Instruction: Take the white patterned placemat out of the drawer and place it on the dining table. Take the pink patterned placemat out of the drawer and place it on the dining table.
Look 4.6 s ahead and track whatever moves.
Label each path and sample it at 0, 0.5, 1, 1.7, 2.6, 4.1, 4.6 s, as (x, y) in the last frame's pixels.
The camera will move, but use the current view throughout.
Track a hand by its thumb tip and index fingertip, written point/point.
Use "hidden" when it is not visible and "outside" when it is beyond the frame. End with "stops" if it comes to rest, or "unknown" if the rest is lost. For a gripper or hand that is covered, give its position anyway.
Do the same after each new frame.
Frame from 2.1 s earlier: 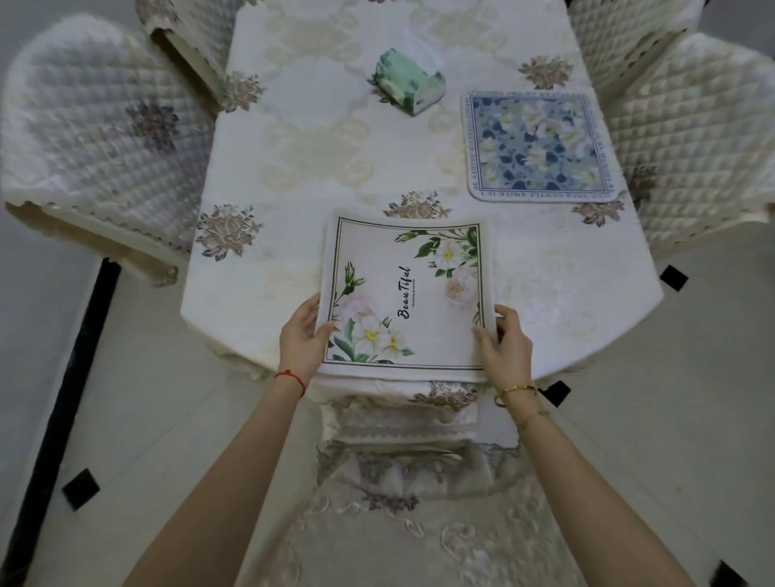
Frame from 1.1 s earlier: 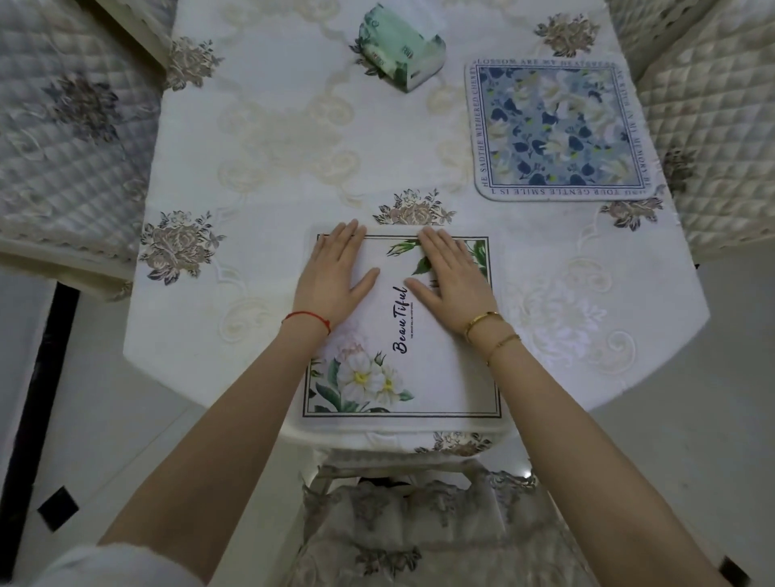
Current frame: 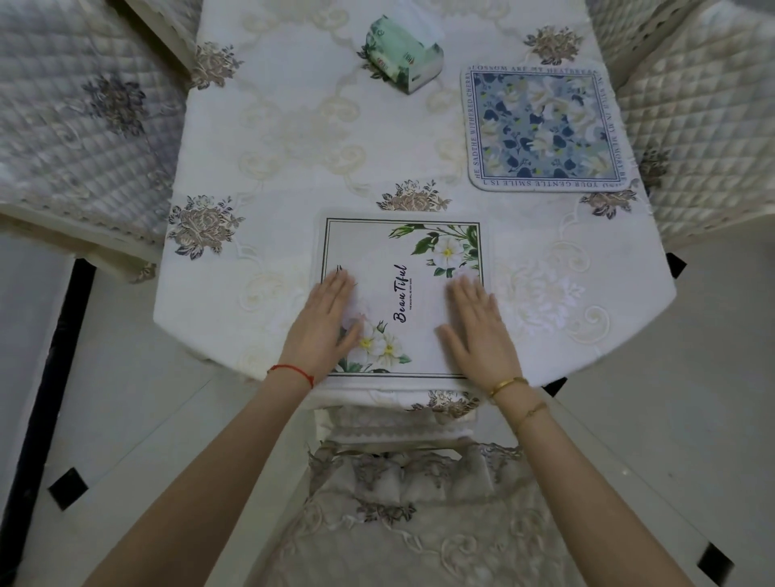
left hand: (361, 318)/(347, 278) (357, 365)/(336, 316) (372, 291)/(363, 254) (379, 246)/(370, 210) (366, 309)/(355, 269) (343, 453)/(338, 408) outside/(398, 546)
right hand: (442, 322)/(457, 281) (466, 361)/(485, 319) (411, 290)/(420, 254) (380, 247)/(390, 210) (431, 307)/(444, 265) (521, 451)/(526, 409) outside

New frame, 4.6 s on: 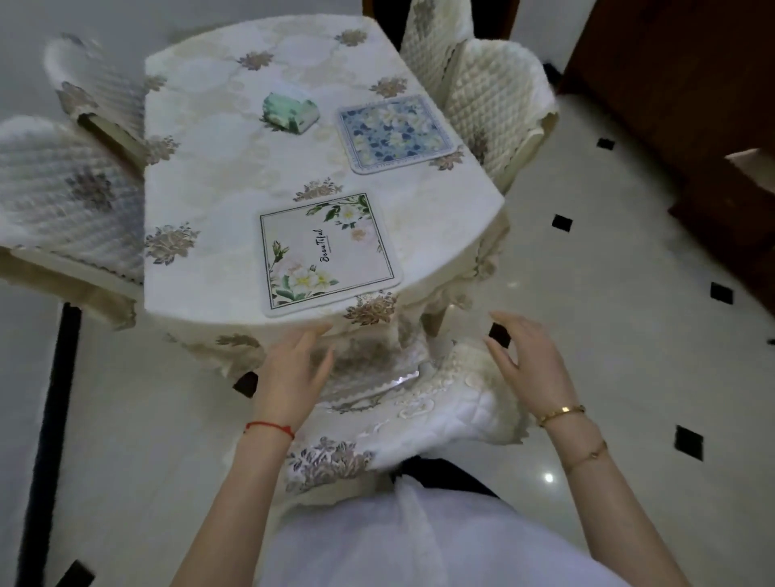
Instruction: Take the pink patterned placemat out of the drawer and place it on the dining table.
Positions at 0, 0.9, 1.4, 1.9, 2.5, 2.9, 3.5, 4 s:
left hand: (331, 350)/(327, 329) (651, 392)/(657, 372) outside/(774, 303) outside outside outside outside (760, 185)/(757, 185)
right hand: (488, 344)/(493, 320) outside outside outside outside outside outside outside

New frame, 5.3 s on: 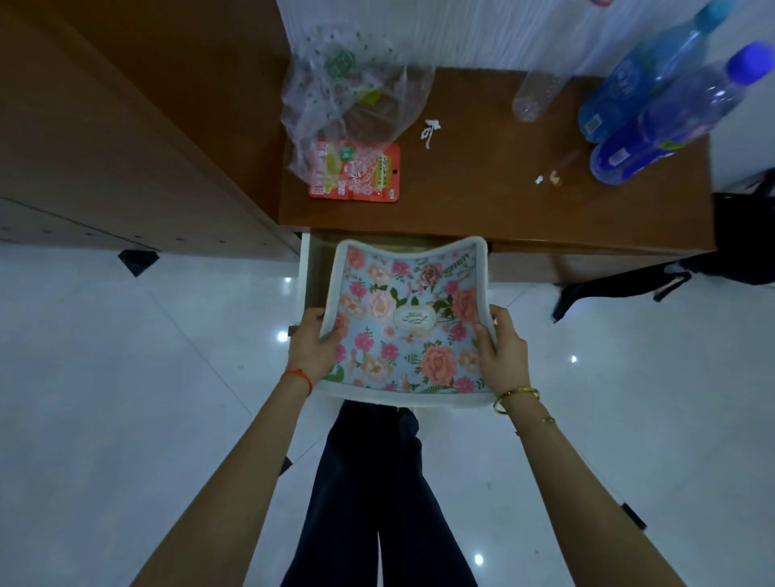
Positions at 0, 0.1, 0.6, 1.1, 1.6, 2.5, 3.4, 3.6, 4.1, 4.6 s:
pink rose-patterned placemat: (407, 321) (410, 328) (471, 378) (640, 568) outside hidden hidden hidden hidden hidden
left hand: (343, 324)/(331, 316) (339, 335)/(328, 323) (306, 429)/(299, 396) outside/(386, 571) outside unknown
right hand: (479, 325)/(481, 315) (490, 337)/(493, 321) (642, 470)/(664, 430) outside unknown

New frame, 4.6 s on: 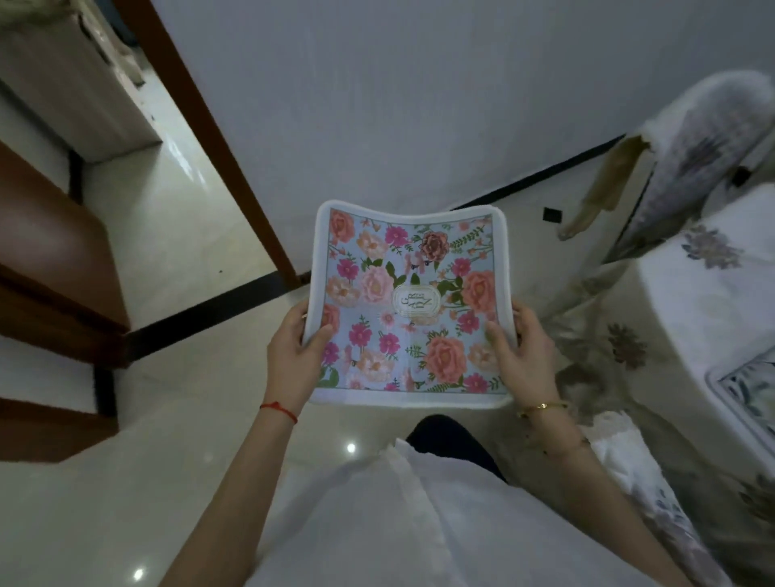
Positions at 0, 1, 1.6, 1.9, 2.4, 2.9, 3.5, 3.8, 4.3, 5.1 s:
pink rose-patterned placemat: (411, 305) (605, 96) (735, 69) outside outside outside outside stops
left hand: (334, 319)/(326, 304) (554, 70)/(560, 60) (708, 27)/(722, 14) (772, 47)/outside outside outside outside outside outside outside
right hand: (490, 323)/(498, 304) (651, 116)/(669, 108) (744, 94)/(768, 94) outside outside outside outside outside outside outside

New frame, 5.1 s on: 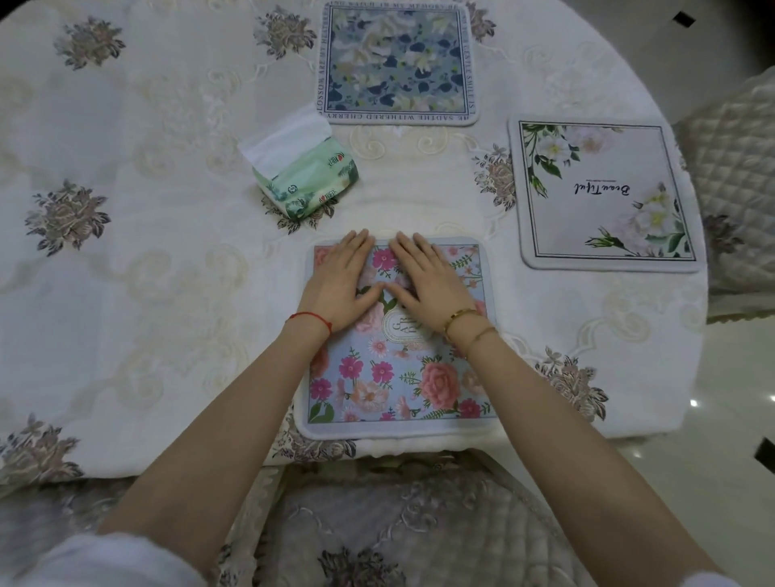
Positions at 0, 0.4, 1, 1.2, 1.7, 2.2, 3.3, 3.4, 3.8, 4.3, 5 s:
left hand: (384, 283)/(369, 235) (340, 282)/(312, 236) (354, 315)/(325, 267) (367, 352)/(350, 299) (342, 387)/(308, 330) (366, 424)/(332, 365) (357, 321)/(331, 277) (368, 297)/(344, 253) (367, 276)/(336, 230) (379, 312)/(361, 268) (374, 419)/(343, 360)
right hand: (388, 282)/(396, 241) (451, 278)/(469, 239) (468, 321)/(487, 279) (432, 349)/(442, 302) (467, 384)/(486, 335) (438, 423)/(451, 369) (426, 311)/(442, 270) (398, 294)/(411, 251) (416, 286)/(434, 238) (401, 316)/(404, 274) (407, 413)/(422, 356)

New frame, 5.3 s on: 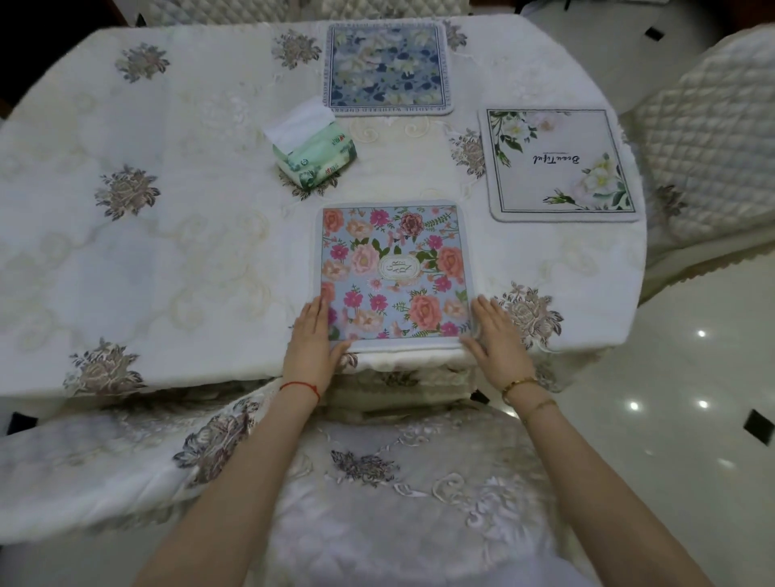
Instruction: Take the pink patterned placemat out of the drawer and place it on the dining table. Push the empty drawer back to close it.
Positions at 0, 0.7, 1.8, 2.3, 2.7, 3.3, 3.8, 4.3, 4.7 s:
left hand: (351, 337)/(322, 293) (504, 406)/(503, 371) outside outside outside outside outside outside outside
right hand: (460, 334)/(474, 299) (668, 465)/(666, 432) outside outside outside outside outside outside outside

